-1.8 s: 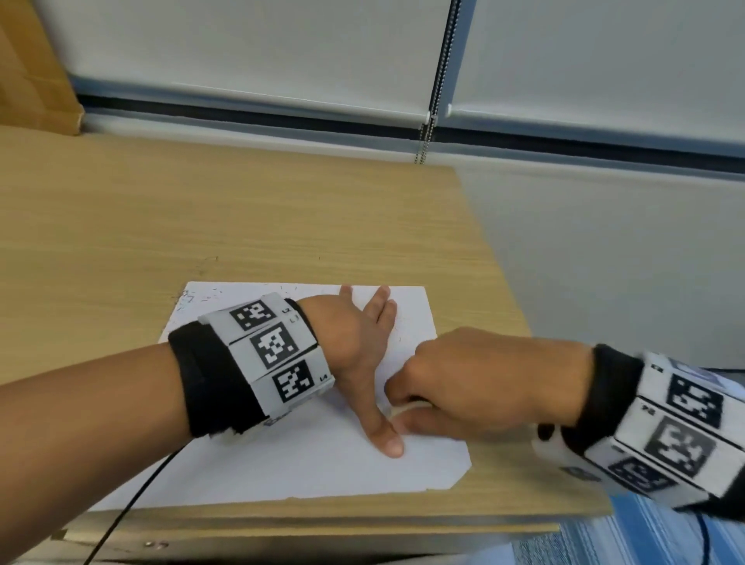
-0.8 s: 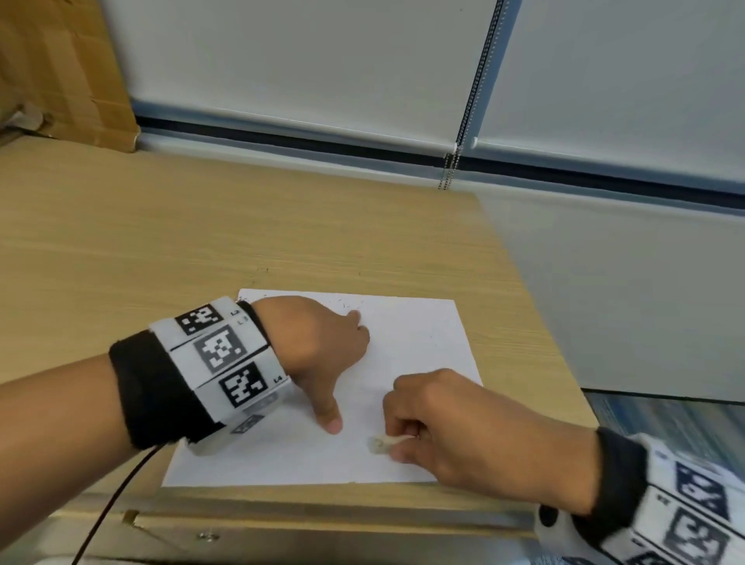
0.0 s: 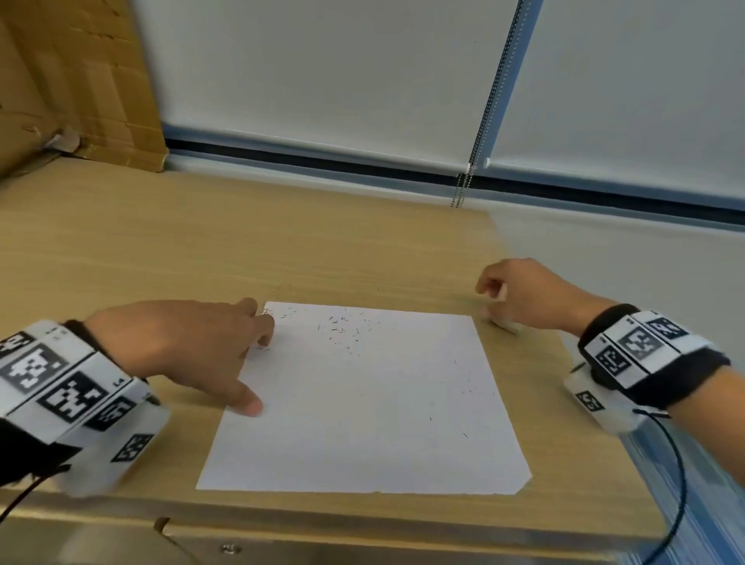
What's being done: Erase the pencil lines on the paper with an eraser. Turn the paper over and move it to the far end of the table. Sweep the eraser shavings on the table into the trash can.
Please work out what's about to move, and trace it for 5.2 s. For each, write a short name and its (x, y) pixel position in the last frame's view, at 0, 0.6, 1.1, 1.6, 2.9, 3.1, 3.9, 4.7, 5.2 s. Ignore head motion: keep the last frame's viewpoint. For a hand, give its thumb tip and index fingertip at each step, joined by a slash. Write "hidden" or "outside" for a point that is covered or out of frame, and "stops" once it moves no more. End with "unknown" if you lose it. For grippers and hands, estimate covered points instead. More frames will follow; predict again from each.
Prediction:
white paper sheet: (368, 398) (370, 388) (350, 305) (334, 227) (339, 184) (332, 133) (373, 221) (379, 233) (379, 233)
small white eraser: (505, 325) (505, 325) (505, 325) (505, 325) (505, 325) (506, 321) (429, 238) stops
dark eraser shavings: (342, 330) (342, 330) (320, 333) (306, 356) (306, 356) (306, 356) (306, 356) (306, 356) (341, 355)
left hand: (261, 414)/(269, 348) (258, 402)/(252, 323) (249, 232)/(253, 253) (218, 135)/(227, 159) (234, 121)/(234, 126) (237, 45)/(235, 56) (329, 173)/(320, 176) (284, 303)/(253, 270) (380, 308)/(357, 270)
right hand: (481, 311)/(477, 297) (438, 321)/(441, 311) (442, 245)/(445, 232) (463, 217)/(459, 195) (478, 259)/(486, 241) (504, 332)/(508, 318) (436, 243)/(436, 242) (471, 299)/(460, 279) (544, 414)/(517, 417)

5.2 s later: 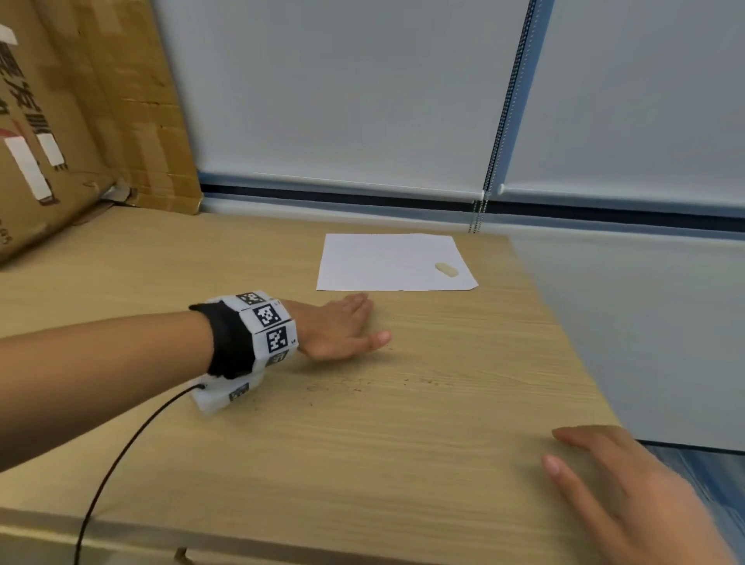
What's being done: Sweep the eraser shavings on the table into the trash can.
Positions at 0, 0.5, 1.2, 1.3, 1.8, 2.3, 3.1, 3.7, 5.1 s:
dark eraser shavings: (355, 386) (427, 383) (415, 375) (389, 382) (389, 382) (389, 382) (410, 384) (409, 396) (517, 384)
left hand: (391, 338)/(371, 301) (420, 390)/(399, 326) (422, 371)/(386, 330) (338, 341)/(295, 312) (524, 386)/(481, 345) (304, 406)/(232, 374) (417, 352)/(357, 324) (480, 359)/(428, 325) (500, 404)/(419, 359)
right hand: (554, 452)/(533, 454) (568, 491)/(557, 472) (557, 484)/(551, 477) (551, 483)/(550, 475) (551, 484)/(549, 475) (544, 483)/(537, 475) (547, 487)/(546, 475) (546, 488)/(545, 478) (553, 492)/(545, 483)

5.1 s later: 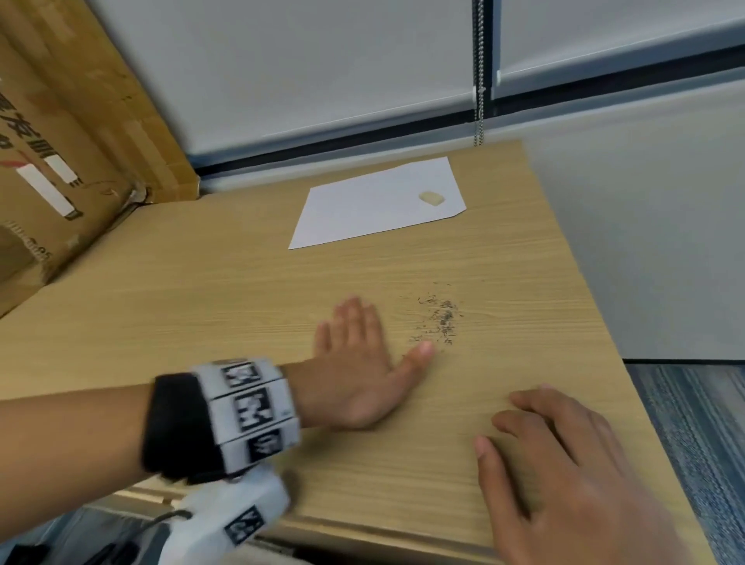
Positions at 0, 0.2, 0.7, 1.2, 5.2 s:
dark eraser shavings: (438, 318) (438, 318) (438, 318) (438, 318) (529, 314)
left hand: (435, 346)/(374, 305) (527, 316)/(460, 283) (576, 305)/(520, 272) (354, 402)/(302, 343) (620, 342)/(502, 295)

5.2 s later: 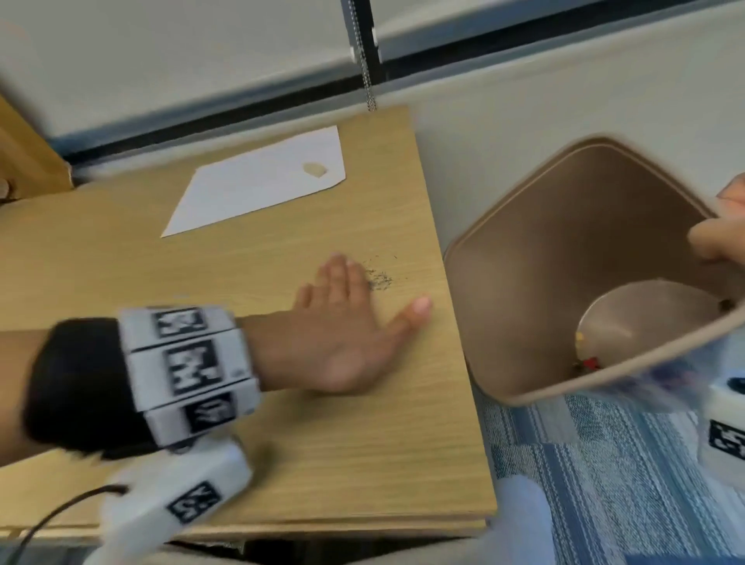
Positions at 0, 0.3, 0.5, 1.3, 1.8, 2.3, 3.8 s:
dark eraser shavings: (378, 278) (375, 291) (373, 299) hidden hidden hidden hidden
beige trash can: hidden (608, 279) (608, 283) (603, 286) (594, 279) (604, 294) (580, 302)
left hand: (435, 297)/(363, 263) (645, 209)/(541, 194) (357, 254)/(294, 265) (448, 259)/(384, 235) (288, 353)/(225, 315) (580, 213)/(502, 225) (452, 335)/(390, 247)

